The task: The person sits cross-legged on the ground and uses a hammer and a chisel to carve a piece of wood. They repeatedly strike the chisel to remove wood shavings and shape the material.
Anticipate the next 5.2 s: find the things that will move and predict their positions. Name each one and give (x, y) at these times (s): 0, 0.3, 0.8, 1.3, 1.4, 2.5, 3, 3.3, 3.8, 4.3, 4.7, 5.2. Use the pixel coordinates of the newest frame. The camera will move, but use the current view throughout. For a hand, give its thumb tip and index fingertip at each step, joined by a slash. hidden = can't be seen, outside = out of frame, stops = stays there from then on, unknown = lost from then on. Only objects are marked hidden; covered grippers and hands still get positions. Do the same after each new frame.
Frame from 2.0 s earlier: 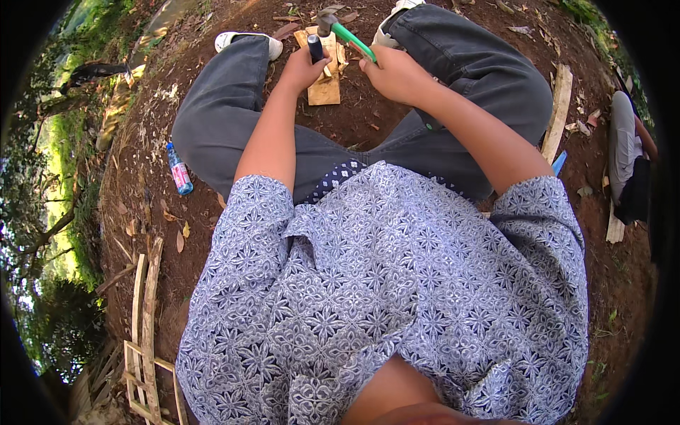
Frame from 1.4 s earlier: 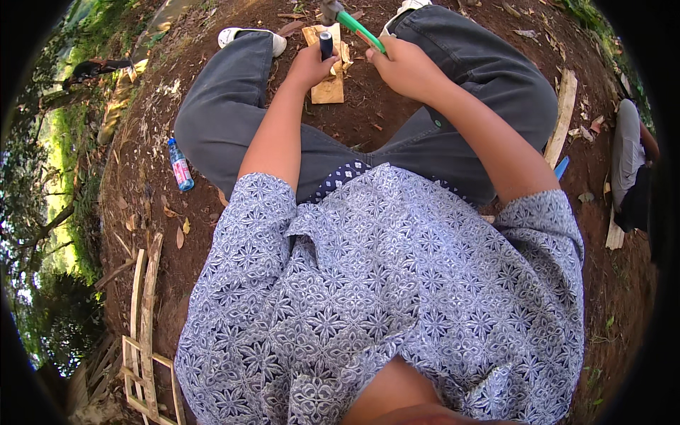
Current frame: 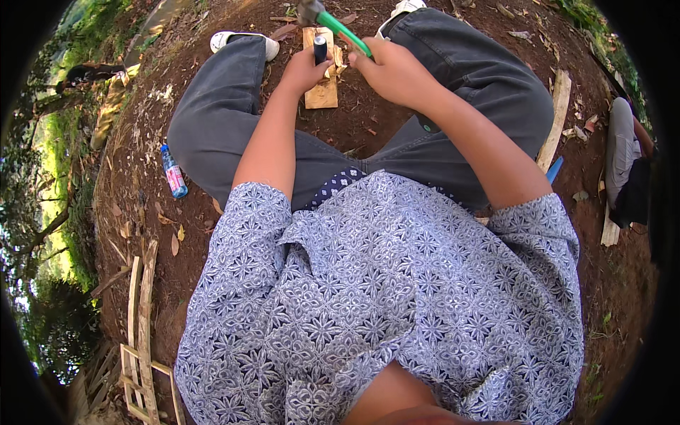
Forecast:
green-handled hammer: (360, 45) (377, 38) (368, 54) (354, 78) (357, 76) (358, 47) outside (508, 6) outside (458, 19) (456, 18) (422, 10)
blue-handled chisel: (321, 54) (314, 55) (276, 36) (283, 57) (294, 63) (345, 55) (362, 9) outside outside (440, 6) (441, 8) (406, 5)
narrow rough piece of wood: (331, 57) (331, 57) (331, 80) (329, 112) (326, 112) (328, 82) (326, 76) (325, 71) (328, 69) (329, 58) (329, 55) (332, 51)
left hand: (333, 63)/(327, 57) (329, 60)/(323, 56) (262, 11)/(268, 14) (288, 40)/(287, 45) (301, 51)/(298, 55) (313, 70)/(307, 73) (318, 96)/(315, 97) (319, 93)/(316, 91) (329, 90)/(311, 84) (334, 67)/(322, 72) (333, 61)/(327, 67) (339, 58)/(330, 64)
right hand: (351, 49)/(360, 54) (368, 47)/(372, 50) (353, 61)/(360, 67) (346, 90)/(352, 89) (345, 91)/(354, 90) (339, 57)/(347, 55) outside unknown

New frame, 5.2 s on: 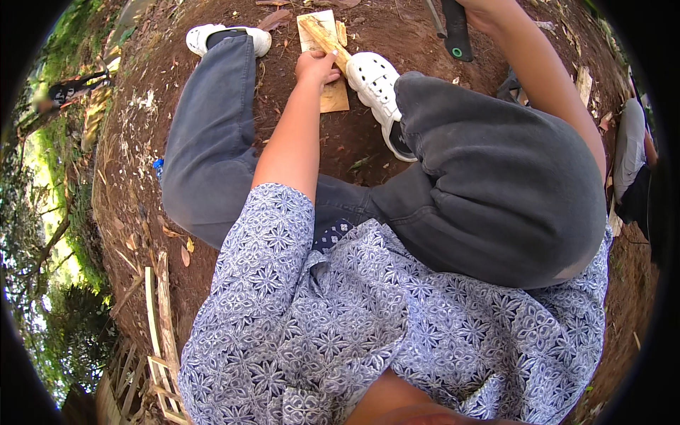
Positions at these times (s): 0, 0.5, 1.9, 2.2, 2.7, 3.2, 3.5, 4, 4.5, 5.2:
green-handled hammer: (456, 25) (430, 44) (462, 65) (463, 67) (463, 67) outside (417, 3) outside outside outside
blue-handled chisel: (435, 16) (370, 14) (304, 20) (303, 22) (306, 21) (317, 21) (323, 18) (321, 21) (322, 21) (311, 20)
narrow rough piece of wood: (328, 44) (350, 44) stops
left hand: (337, 51)/(326, 57) outside (312, 12)/(298, 7) (310, 17)/(297, 10) (317, 15)/(304, 9) (331, 19)/(317, 14) (336, 21)/(324, 12) (334, 23)/(323, 15) (335, 25)/(325, 18) (327, 18)/(314, 14)
right hand: outside (355, 9)/(353, 0) (424, 27)/(436, 31) (422, 26)/(434, 30) (423, 26)/(436, 32) outside (411, 7)/(418, 8) outside (385, 13)/(391, 12) outside/(385, 1)

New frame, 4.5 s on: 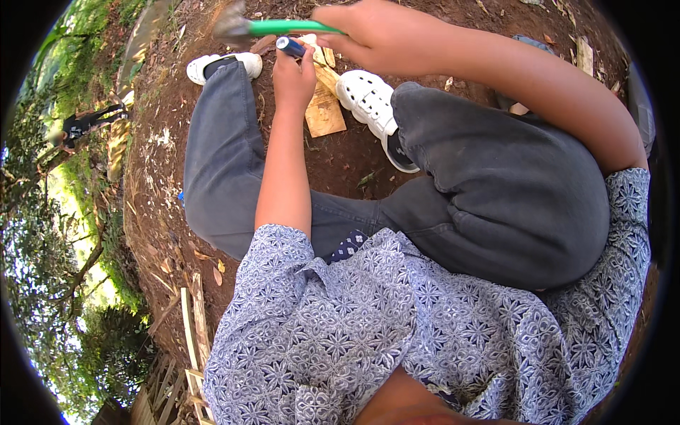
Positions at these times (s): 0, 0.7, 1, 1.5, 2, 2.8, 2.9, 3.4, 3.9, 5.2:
green-handled hammer: (327, 28) (333, 17) (333, 18) (354, 20) (350, 24) (446, 64) (447, 65) (346, 28) (337, 30) (206, 38)
blue-handled chisel: (297, 51) (285, 54) (290, 52) (299, 45) (289, 64) (285, 50) (286, 50) (288, 49) (297, 53) (278, 40)
left hand: (311, 52)/(299, 47) (299, 49)/(287, 47) (303, 50)/(291, 46) (312, 47)/(301, 42) (303, 57)/(294, 53) (298, 45)/(285, 44) (298, 45)/(286, 43) (301, 48)/(290, 46) (309, 49)/(299, 46) (291, 40)/(279, 35)
right hand: (334, 42)/(343, 37) (327, 30)/(333, 28) (324, 28)/(334, 26) (340, 32)/(353, 28) (321, 26)/(335, 25) (322, 19)/(331, 19) (323, 21)/(331, 20) (335, 41)/(346, 36) (328, 43)/(332, 39) (305, 30)/(323, 31)

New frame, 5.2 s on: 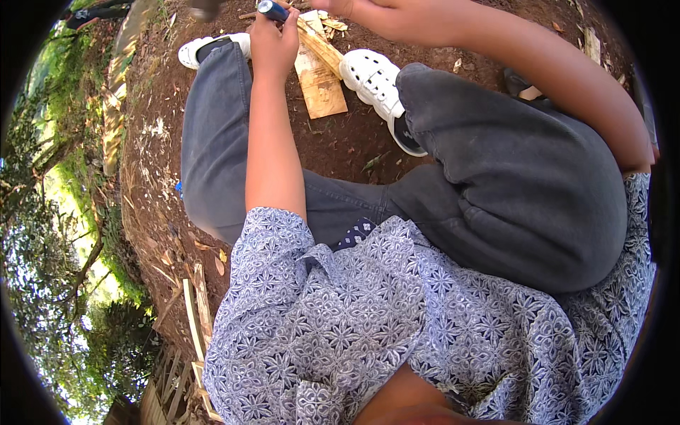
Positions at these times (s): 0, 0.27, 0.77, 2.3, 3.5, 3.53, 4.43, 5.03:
green-handled hammer: (204, 7) outside outside hidden hidden hidden hidden (475, 28)
blue-handled chisel: (282, 15) (291, 6) (292, 27) (268, 3) outside outside (283, 6) (266, 21)
left hand: (296, 14)/(283, 10) (304, 10)/(289, 6) (307, 22)/(297, 18) outside outside outside (296, 4)/outside (265, 14)/(258, 12)
right hand: outside/(338, 2) outside outside outside outside outside outside outside

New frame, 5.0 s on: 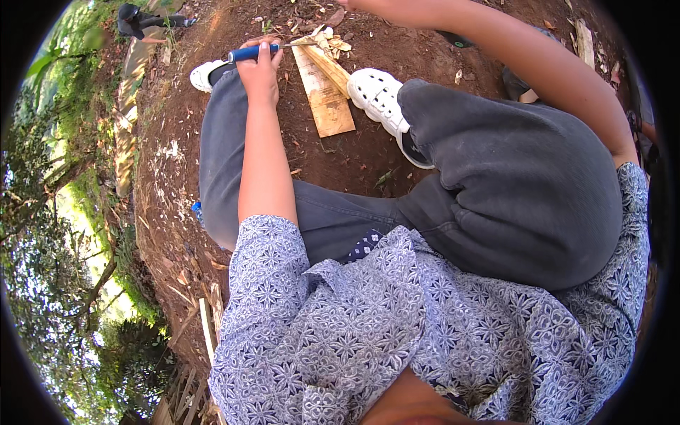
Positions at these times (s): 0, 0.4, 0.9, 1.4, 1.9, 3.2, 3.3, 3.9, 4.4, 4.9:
green-handled hammer: (455, 38) (417, 1) (386, 3) (440, 64) (422, 10) (392, 19) (462, 68) (420, 21) (409, 21) (471, 80)
blue-handled chisel: (268, 50) (284, 31) (317, 13) (296, 25) (276, 42) (298, 28) (293, 27) (293, 33) (311, 24) (281, 53)
left hand: (267, 44)/(260, 42) (295, 28)/(286, 25) (329, 16)/(322, 10) (312, 26)/(306, 22) (275, 35)/(271, 34) (313, 27)/(304, 22) (306, 28)/(299, 25) (303, 33)/(296, 29) (324, 25)/(319, 20) (270, 45)/(266, 45)
right hand: (336, 2)/(346, 7) outside/(396, 11) outside/(384, 11) outside/(370, 4) (391, 5)/(389, 16) (374, 18)/(388, 28) outside/(390, 6) (385, 16)/(386, 28) (386, 19)/(394, 23) (388, 11)/(399, 21)

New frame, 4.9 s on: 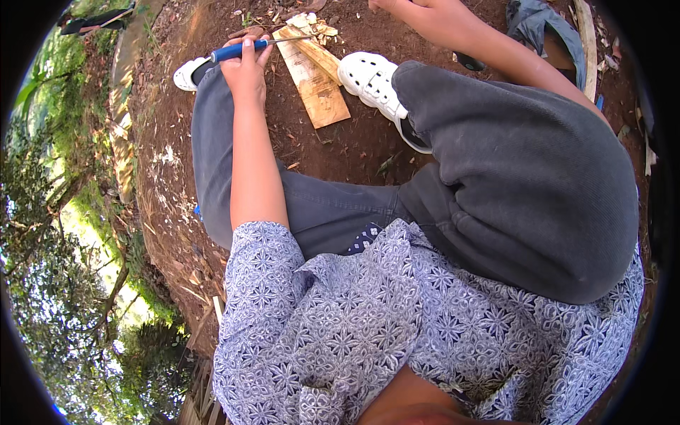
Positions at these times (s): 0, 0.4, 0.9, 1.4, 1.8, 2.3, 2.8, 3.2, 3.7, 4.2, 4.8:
green-handled hammer: (467, 61) (469, 56) (374, 7) (416, 8) (392, 8) (474, 58) (472, 60) (394, 9) (393, 10) (392, 12) (472, 61)
blue-handled chisel: (261, 45) (286, 17) (287, 20) (275, 28) (294, 17) (272, 33) (275, 33) (294, 18) (297, 19) (282, 45) (302, 18)
left hand: (249, 38)/(245, 38) (297, 15)/(290, 10) (305, 19)/(298, 11) (287, 25)/(277, 21) (305, 18)/(294, 10) (278, 26)/(271, 24) (285, 29)/(274, 23) (302, 21)/(292, 15) (310, 23)/(303, 16) (289, 44)/(278, 35) (314, 23)/(305, 16)
right hand: outside/(383, 1) outside (366, 14)/(380, 16) (368, 3)/(384, 12) (369, 6)/(383, 9) outside outside/(381, 10) (389, 20)/(400, 20) (371, 12)/(378, 15) (366, 21)/(376, 27) (375, 15)/(382, 18)

